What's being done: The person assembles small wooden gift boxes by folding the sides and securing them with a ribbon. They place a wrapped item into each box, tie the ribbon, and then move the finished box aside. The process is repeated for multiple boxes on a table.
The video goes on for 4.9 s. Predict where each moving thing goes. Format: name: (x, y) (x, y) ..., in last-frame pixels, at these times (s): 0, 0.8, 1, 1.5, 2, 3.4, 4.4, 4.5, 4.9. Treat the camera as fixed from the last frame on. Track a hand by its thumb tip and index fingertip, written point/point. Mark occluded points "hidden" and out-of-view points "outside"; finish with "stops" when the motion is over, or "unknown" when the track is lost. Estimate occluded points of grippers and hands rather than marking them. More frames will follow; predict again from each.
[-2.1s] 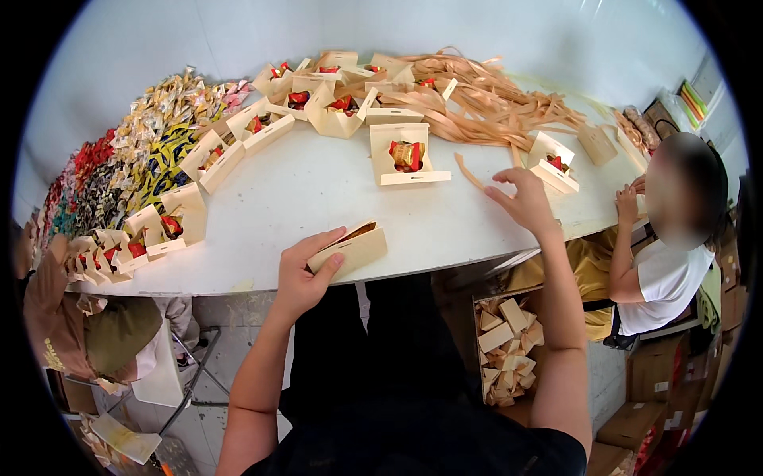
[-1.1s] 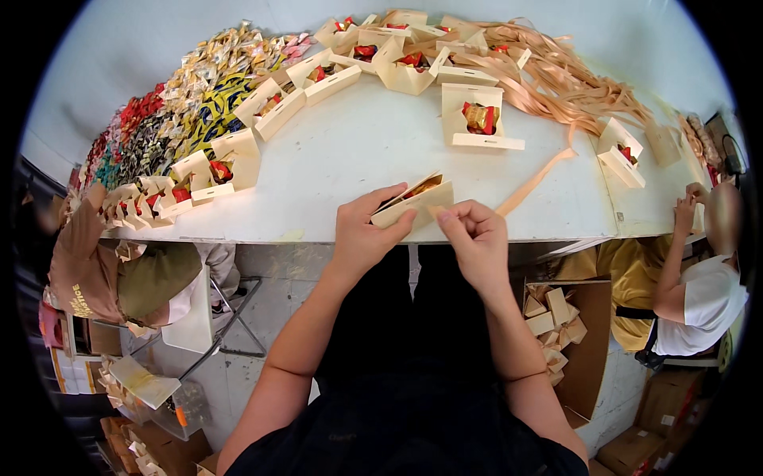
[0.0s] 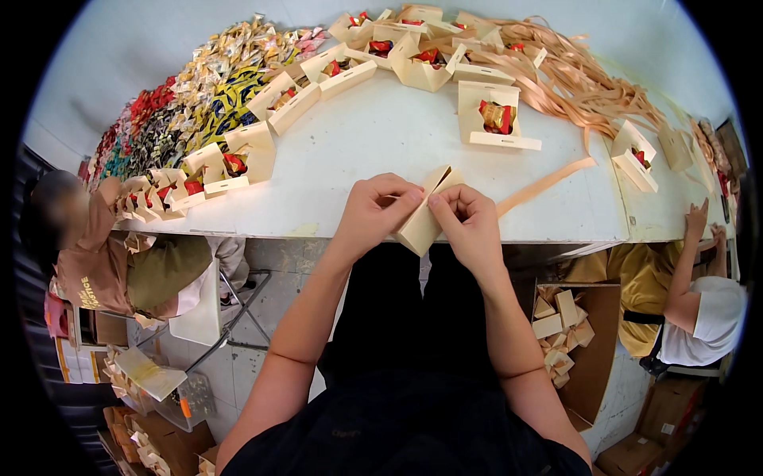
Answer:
small wooden gift box: (429, 212) (435, 204) (435, 202) (443, 210) (443, 206) (452, 206) (456, 200) (456, 211) (457, 213)
peach satin ribbon: (513, 200) (517, 196) (513, 197) (467, 143) (476, 109) (433, 169) (454, 185) (451, 199) (459, 206)
left hand: (417, 197)/(420, 194) (382, 197)/(384, 217) (417, 172)/(430, 183) (455, 164)/(466, 169) (448, 165)/(455, 176) (452, 178)/(465, 181) (390, 174)/(417, 187) (385, 185)/(407, 211) (427, 238)/(416, 238)
right hand: (433, 197)/(435, 208) (425, 206)/(458, 211) (426, 205)/(455, 210) (475, 175)/(519, 166) outside (451, 183)/(457, 175) (535, 174)/(519, 180) (532, 183)/(516, 192) (494, 212)/(518, 185)

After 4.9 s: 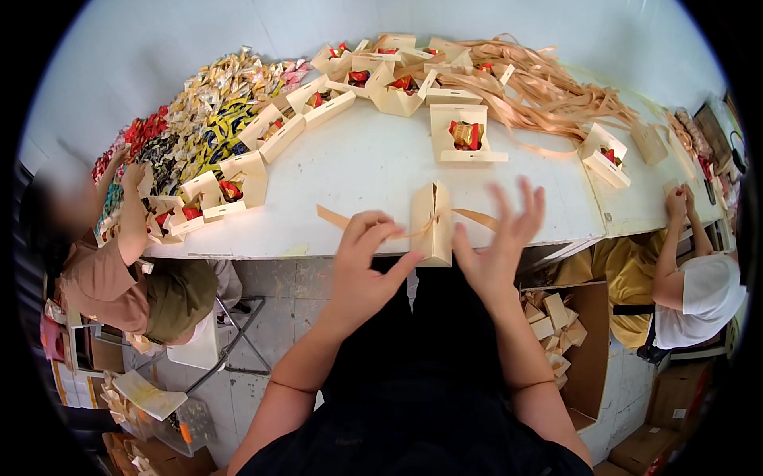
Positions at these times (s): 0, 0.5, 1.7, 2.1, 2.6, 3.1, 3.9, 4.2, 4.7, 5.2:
small wooden gift box: (432, 224) (431, 223) (436, 237) (438, 237) (432, 242) (428, 241) (442, 237) (531, 284) hidden hidden
peach satin ribbon: (433, 218) (432, 232) (448, 227) (438, 226) (438, 232) (429, 233) (449, 231) (540, 274) hidden hidden
small wooden gift box: (463, 134) (463, 134) (463, 134) (463, 134) (463, 134) (463, 134) (463, 134) (463, 134) (468, 173) (450, 217)
left hand: (406, 248)/(397, 249) (420, 262)/(419, 261) (442, 238)/(434, 232) (428, 220)/(419, 210) (426, 224)/(426, 219) (419, 223)/(426, 228) (399, 218)/(434, 216) (465, 193)/(462, 165) (465, 213)/(469, 208) (423, 170)/(422, 165)
right hand: (467, 221)/(486, 194) (451, 215)/(454, 215) (451, 211)/(467, 220) (447, 234)/(453, 236) (434, 238)/(436, 232) (441, 227)/(442, 226) (439, 247)/(462, 197) (539, 278)/(548, 233) (506, 237)/(511, 209) (468, 250)/(469, 247)

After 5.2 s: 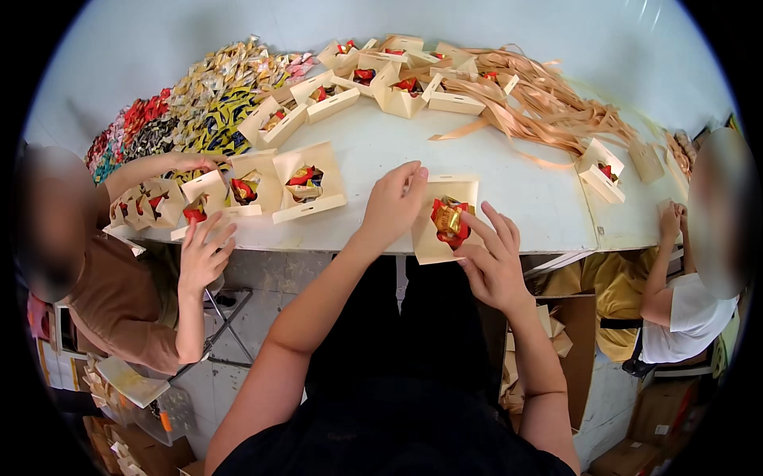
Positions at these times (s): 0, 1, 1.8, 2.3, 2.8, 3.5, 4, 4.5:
small wooden gift box: (446, 220) (439, 228) (453, 226) (382, 216) (380, 213) (377, 211) (381, 210) (395, 216)
peach satin ribbon: hidden hidden hidden hidden (499, 265) (436, 271) (426, 278) (441, 290)
left hand: (422, 171)/(421, 166) (438, 239)/(436, 208) (449, 235)/(445, 212) (388, 230)/(374, 210) (384, 221)/(368, 202) (384, 223)/(368, 203) (389, 223)/(375, 205) (403, 227)/(388, 210)
right hand: (462, 254)/(463, 251) (449, 198)/(450, 184) (526, 88)/(521, 84) unknown

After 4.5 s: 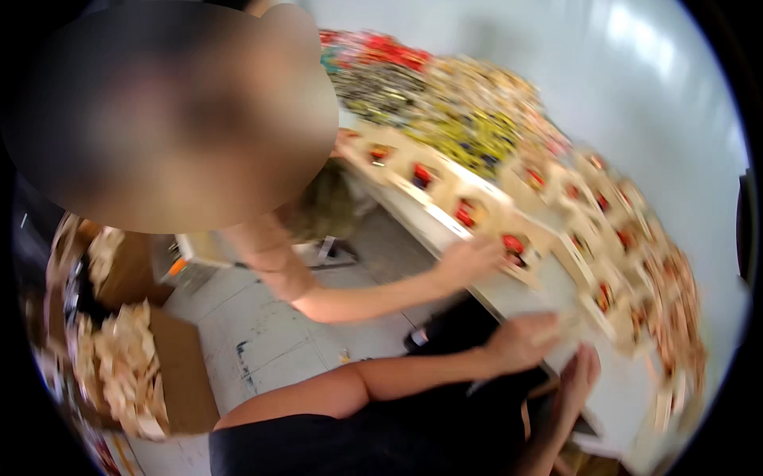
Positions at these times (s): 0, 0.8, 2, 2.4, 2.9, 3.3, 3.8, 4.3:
small wooden gift box: (560, 330) (546, 327) (542, 326) (540, 339) (544, 340) (545, 341) (546, 351) (554, 348)
peach satin ribbon: (531, 401) (547, 361) (550, 331) (547, 334) (529, 317) (528, 325) (568, 298) (575, 316)
left hand: (555, 341)/(556, 320) (542, 333)/(548, 314) (542, 332)/(547, 316) (544, 328)/(543, 329) (478, 266)/(485, 270) (533, 343)/(525, 340) (565, 327)/(568, 335) (577, 330)/(576, 331)
right hand: (585, 347)/(578, 353) (556, 326)/(544, 334) (550, 328)/(542, 333) (548, 331)/(544, 341) (545, 340)/(556, 352) (545, 339)/(550, 348) (544, 343)/(548, 349) (601, 305)/(593, 307)

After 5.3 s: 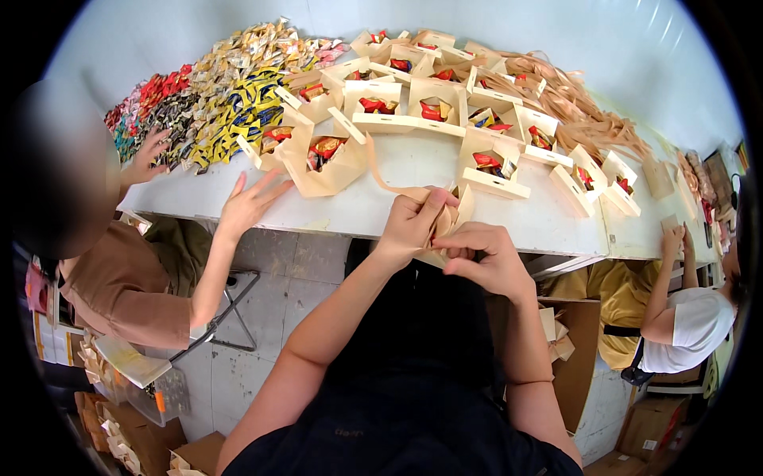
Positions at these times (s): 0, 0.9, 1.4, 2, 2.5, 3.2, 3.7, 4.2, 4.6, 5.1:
small wooden gift box: (445, 226) (443, 234) (442, 233) (437, 242) (442, 231) (427, 226) (425, 228) (417, 224) stops
peach satin ribbon: (414, 194) (431, 228) (428, 225) (429, 230) (441, 223) (430, 221) (425, 225) (419, 219) stops
left hand: (440, 189)/(453, 208) (429, 215)/(439, 202) (434, 213)/(441, 200) (444, 231)/(440, 206) (436, 226)/(432, 201) (394, 222)/(394, 233) (354, 265)/(355, 234) (411, 244)/(413, 215) (410, 224)/(410, 218) (401, 250)/(400, 251)
right hand: (445, 251)/(444, 236) (447, 211)/(447, 221) (446, 206)/(452, 215) (444, 218)/(436, 217) (477, 198)/(468, 199) (493, 204)/(485, 206) (460, 231)/(468, 211) (432, 219)/(430, 215) (429, 213)/(430, 209) (431, 210)/(436, 211)

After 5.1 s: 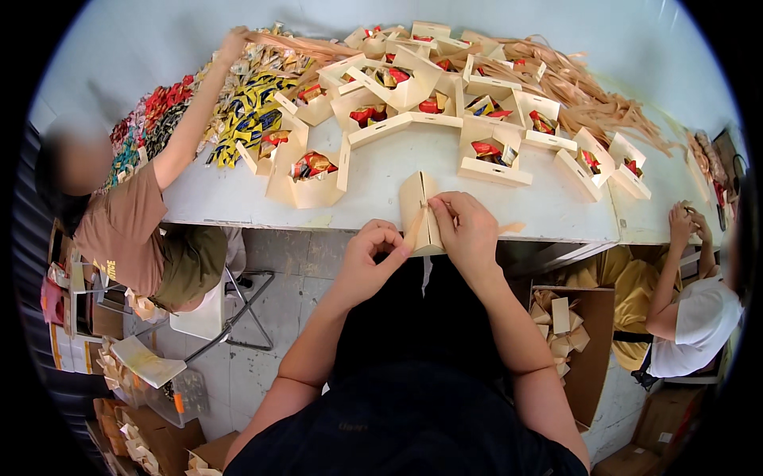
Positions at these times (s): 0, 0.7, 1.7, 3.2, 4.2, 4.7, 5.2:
peach satin ribbon: (423, 207) (441, 214) (429, 215) (432, 218) hidden hidden hidden
small wooden gift box: (310, 171) (310, 171) (310, 171) (310, 171) (348, 202) (339, 188) (394, 229)
left hand: (404, 243)/(403, 244) (430, 217)/(429, 206) (422, 210)/(426, 205) (407, 207)/(415, 210) (305, 200)/(309, 203) (311, 181)/(312, 171) (377, 218)/(388, 204)
right hand: (433, 202)/(439, 203) (457, 181)/(465, 209) (426, 213)/(433, 205) (473, 209)/(465, 215) (418, 228)/(408, 209) (382, 199)/(371, 187) (414, 235)/(414, 228)

